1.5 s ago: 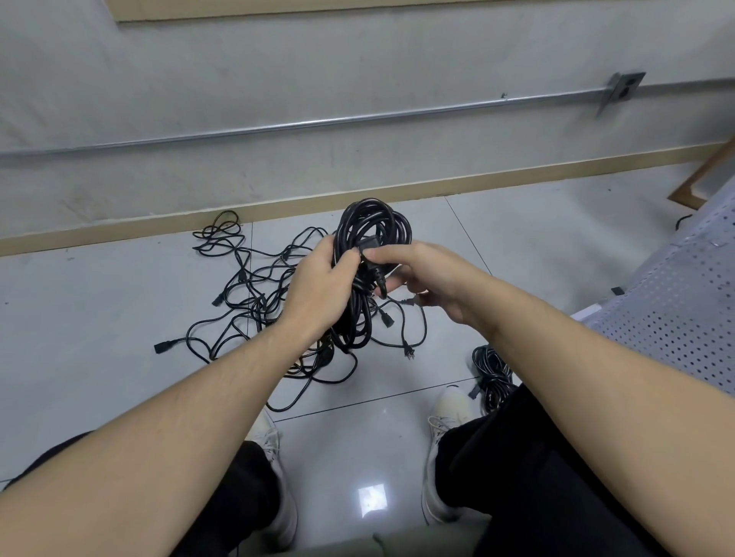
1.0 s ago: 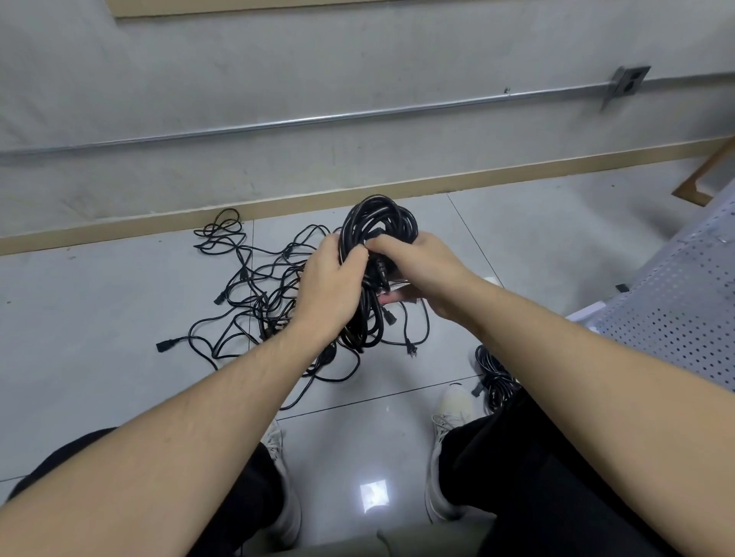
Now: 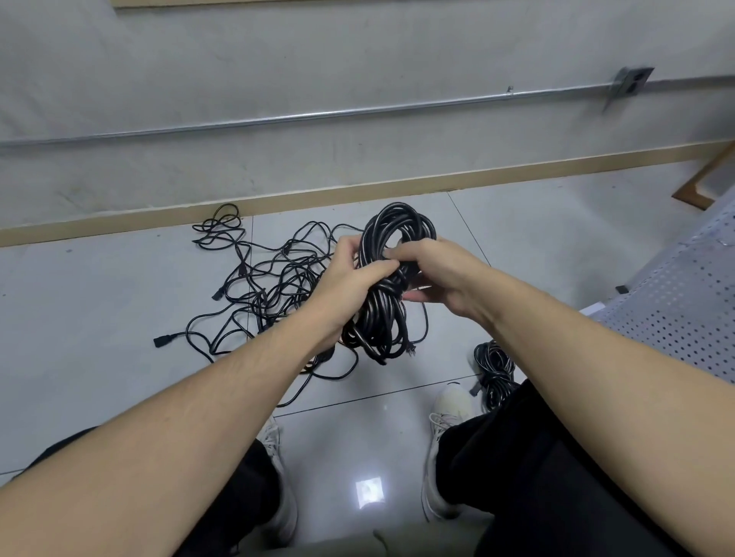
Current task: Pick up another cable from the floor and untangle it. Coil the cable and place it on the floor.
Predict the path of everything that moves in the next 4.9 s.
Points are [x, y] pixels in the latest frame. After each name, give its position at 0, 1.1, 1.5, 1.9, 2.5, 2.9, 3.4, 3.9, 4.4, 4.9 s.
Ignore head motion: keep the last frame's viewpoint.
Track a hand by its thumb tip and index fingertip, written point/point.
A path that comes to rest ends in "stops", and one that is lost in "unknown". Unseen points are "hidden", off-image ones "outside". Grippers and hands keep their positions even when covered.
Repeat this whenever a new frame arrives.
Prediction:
coiled black power cable: [388, 283] [413, 282] [450, 284] [506, 333] [550, 399] [555, 408] [542, 366] stops
long loose black power cable: hidden hidden hidden hidden hidden hidden [409, 326] [403, 335] [387, 330] [354, 297]
left hand: [397, 265]/[380, 251] [444, 278]/[407, 266] [476, 278]/[458, 276] [539, 318]/[514, 327] [559, 382]/[552, 381] [518, 356]/[517, 364] [396, 338]/[397, 344] [376, 340]/[379, 343] [373, 304]/[376, 314] [336, 242]/[352, 238]
right hand: [385, 256]/[383, 260] [412, 240]/[412, 245] [460, 241]/[456, 247] [522, 294]/[517, 296] [568, 364]/[562, 369] [546, 355]/[539, 351] [426, 333]/[422, 332] [398, 344]/[408, 333] [398, 340]/[391, 329] [374, 301]/[384, 282]

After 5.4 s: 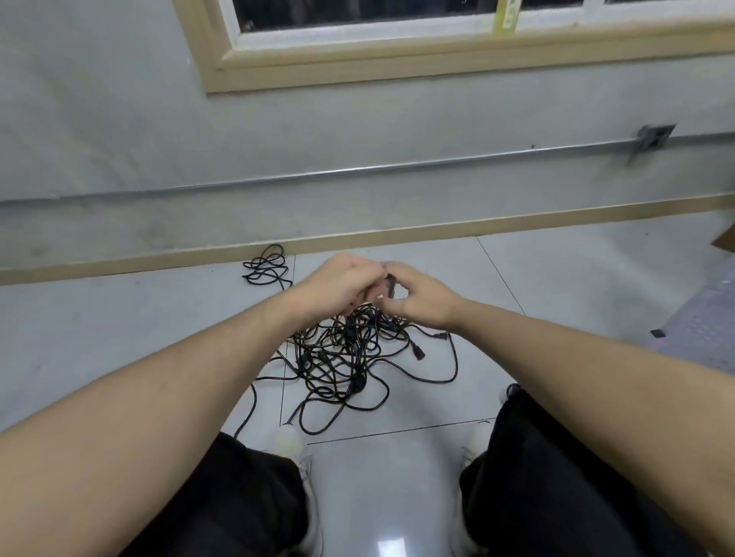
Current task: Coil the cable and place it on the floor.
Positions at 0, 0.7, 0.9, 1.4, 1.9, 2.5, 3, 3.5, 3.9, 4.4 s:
long loose black power cable: [373, 301] [365, 315] [377, 311] [383, 302] [382, 305] [368, 306] [377, 310] [372, 307] [394, 290] [375, 317]
left hand: [379, 278]/[370, 296] [338, 318]/[338, 311] [373, 319]/[367, 332] [311, 299]/[312, 314] [372, 306]/[367, 329] [319, 307]/[292, 334] [346, 276]/[329, 313] [339, 303]/[350, 307] [376, 289]/[387, 306] [330, 290]/[319, 327]
right hand: [373, 304]/[371, 293] [398, 305]/[432, 318] [380, 301]/[414, 318] [444, 305]/[459, 323] [388, 302]/[414, 319] [408, 312]/[426, 327] [396, 350]/[427, 356] [399, 290]/[399, 305] [390, 303]/[416, 326] [416, 320]/[427, 328]

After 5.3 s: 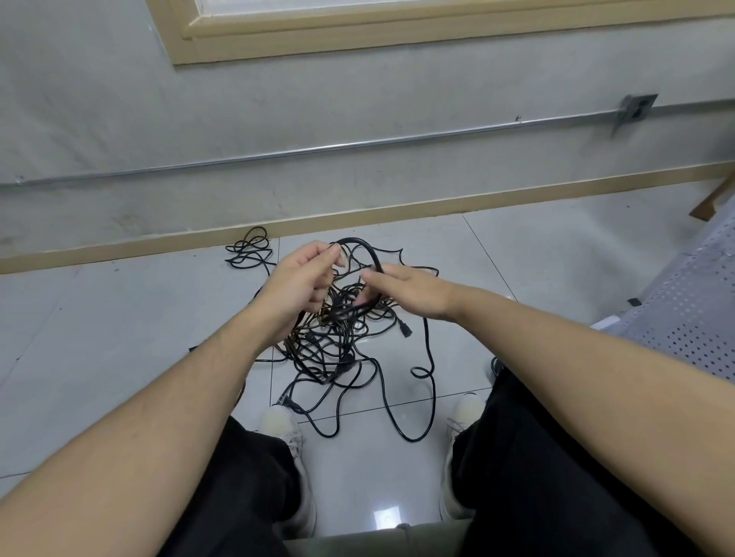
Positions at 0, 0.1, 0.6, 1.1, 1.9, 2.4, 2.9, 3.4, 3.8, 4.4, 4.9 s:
long loose black power cable: [361, 243] [361, 243] [364, 310] [368, 268] [353, 262] [375, 307] [371, 257] [358, 286] [384, 270] [380, 296] [379, 253]
left hand: [335, 248]/[338, 265] [326, 248]/[333, 262] [367, 315]/[362, 323] [326, 265]/[333, 276] [293, 245]/[297, 269] [356, 344]/[369, 312] [329, 244]/[314, 279] [321, 267]/[331, 278] [349, 269]/[352, 291] [361, 290]/[365, 304] [355, 267]/[352, 283]
right hand: [361, 272]/[358, 295] [361, 276]/[367, 294] [356, 322]/[376, 331] [394, 303]/[417, 308] [393, 302]/[422, 315] [387, 275]/[402, 295] [382, 339]/[412, 352] [389, 282]/[409, 290] [382, 316]/[409, 328] [395, 294]/[407, 295] [387, 279]/[386, 284]

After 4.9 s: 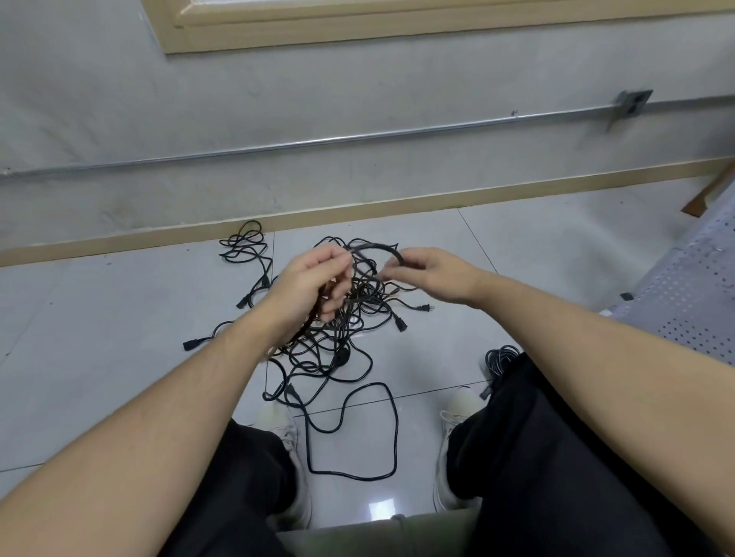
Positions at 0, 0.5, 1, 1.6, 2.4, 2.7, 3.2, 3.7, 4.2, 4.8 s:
long loose black power cable: [374, 246] [375, 256] [369, 244] [385, 240] [394, 272] [366, 250] [385, 310] [384, 298] [361, 225] [393, 285]
left hand: [351, 260]/[348, 276] [370, 261]/[375, 272] [342, 264]/[337, 275] [342, 239]/[350, 250] [370, 258]/[350, 276] [300, 245]/[287, 261] [389, 297]/[391, 314] [392, 315]/[390, 330] [319, 229]/[326, 255] [383, 272]/[354, 302]
right hand: [383, 273]/[382, 278] [383, 251]/[385, 269] [418, 248]/[413, 264] [387, 301]/[405, 302] [410, 306]/[436, 316] [425, 259]/[452, 284] [381, 283]/[423, 300] [383, 266]/[421, 289] [400, 275]/[420, 296] [386, 297]/[420, 312]

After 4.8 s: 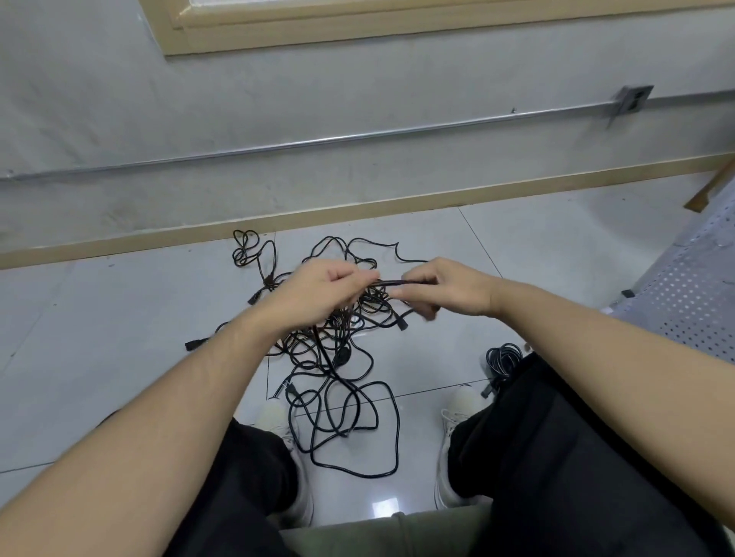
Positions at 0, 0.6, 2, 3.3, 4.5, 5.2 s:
long loose black power cable: [390, 283] [369, 245] [380, 282] [381, 254] [367, 263] [390, 255]
left hand: [380, 270]/[351, 300] [312, 258]/[310, 282] [383, 289]/[381, 301] [333, 253]/[332, 273] [320, 266]/[332, 282] [359, 263]/[341, 286]
right hand: [383, 295]/[417, 310] [412, 255]/[433, 276] [384, 277]/[414, 300] [402, 333]/[422, 323] [397, 303]/[402, 311] [402, 319]/[441, 329]

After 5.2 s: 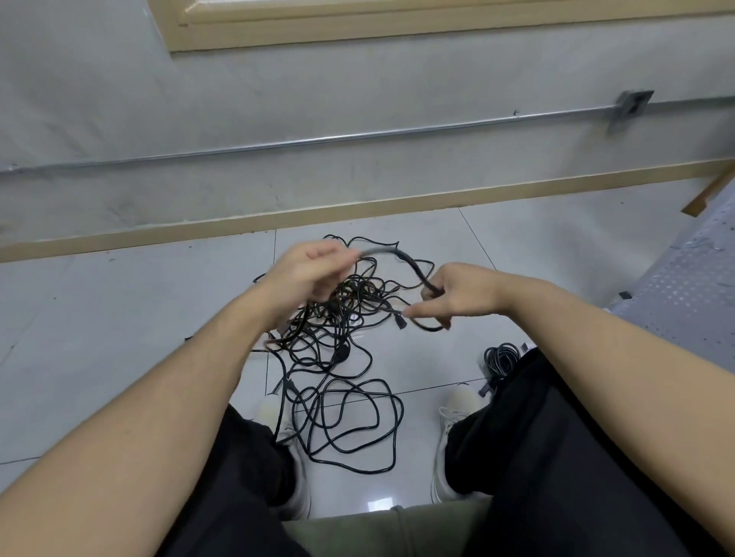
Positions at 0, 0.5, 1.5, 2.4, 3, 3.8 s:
long loose black power cable: [393, 250] [355, 236] [364, 249] [381, 272] [400, 251] [371, 262]
left hand: [363, 257]/[345, 280] [301, 244]/[302, 237] [340, 223]/[352, 230] [371, 254]/[378, 256] [377, 252]/[386, 262] [345, 229]/[353, 236]
right hand: [404, 314]/[442, 324] [409, 233]/[431, 263] [384, 290]/[383, 306] [412, 250]/[379, 259] [394, 235]/[393, 263] [378, 325]/[364, 321]

